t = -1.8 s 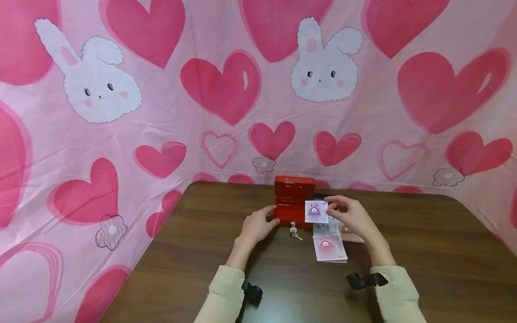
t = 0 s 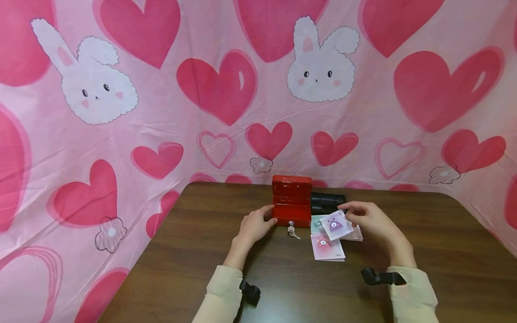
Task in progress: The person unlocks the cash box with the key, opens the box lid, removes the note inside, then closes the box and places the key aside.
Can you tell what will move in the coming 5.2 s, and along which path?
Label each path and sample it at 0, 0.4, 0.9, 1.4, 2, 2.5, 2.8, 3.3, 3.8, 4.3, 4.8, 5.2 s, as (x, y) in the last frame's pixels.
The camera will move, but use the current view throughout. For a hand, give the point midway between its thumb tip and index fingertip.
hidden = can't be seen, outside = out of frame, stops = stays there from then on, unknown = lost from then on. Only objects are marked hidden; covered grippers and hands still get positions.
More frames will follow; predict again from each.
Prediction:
purple banknote: (336, 225) (344, 229) (353, 240) (355, 246) stops
right hand: (345, 214) (354, 219) (363, 231) (364, 238) (362, 229) (352, 222) (348, 218) (346, 214) (345, 216) (347, 217) (348, 215) (351, 208)

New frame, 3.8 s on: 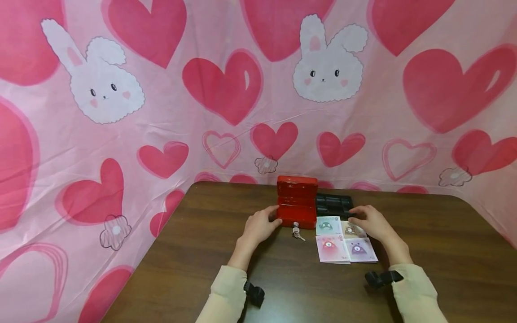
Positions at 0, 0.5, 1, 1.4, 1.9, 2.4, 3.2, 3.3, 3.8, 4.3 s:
black coin tray: (334, 205) (335, 205) (335, 205) (335, 203) (338, 200) (335, 204) (316, 209) (315, 209) (304, 207) (297, 208)
right hand: (351, 218) (354, 219) (354, 217) (358, 210) (361, 206) (360, 208) (339, 214) (337, 214) (323, 217) (313, 221)

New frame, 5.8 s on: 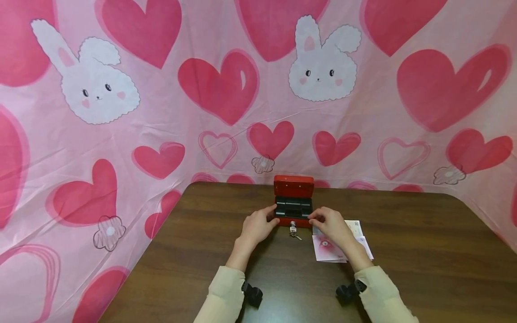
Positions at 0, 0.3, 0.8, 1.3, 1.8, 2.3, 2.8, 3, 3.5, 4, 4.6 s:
red cash box: (293, 197) (293, 197) (293, 197) (293, 197) (293, 197) (294, 195) (293, 195) (294, 197) (294, 201) (294, 206) (293, 208)
left hand: (278, 213) (278, 213) (277, 213) (275, 210) (276, 199) (277, 185) (278, 184) (277, 188) (275, 196) (276, 203) (279, 212)
right hand: (310, 223) (310, 222) (312, 220) (317, 213) (318, 197) (313, 181) (312, 185) (312, 188) (317, 192) (317, 201) (315, 207)

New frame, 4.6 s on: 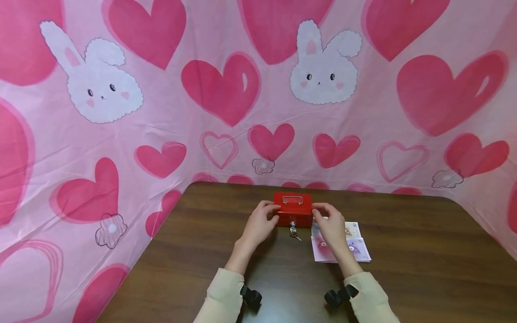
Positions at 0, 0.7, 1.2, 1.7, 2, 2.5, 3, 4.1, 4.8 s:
right hand: (314, 208) (311, 214) (311, 216) (310, 216) (312, 211) (296, 228) (292, 235) stops

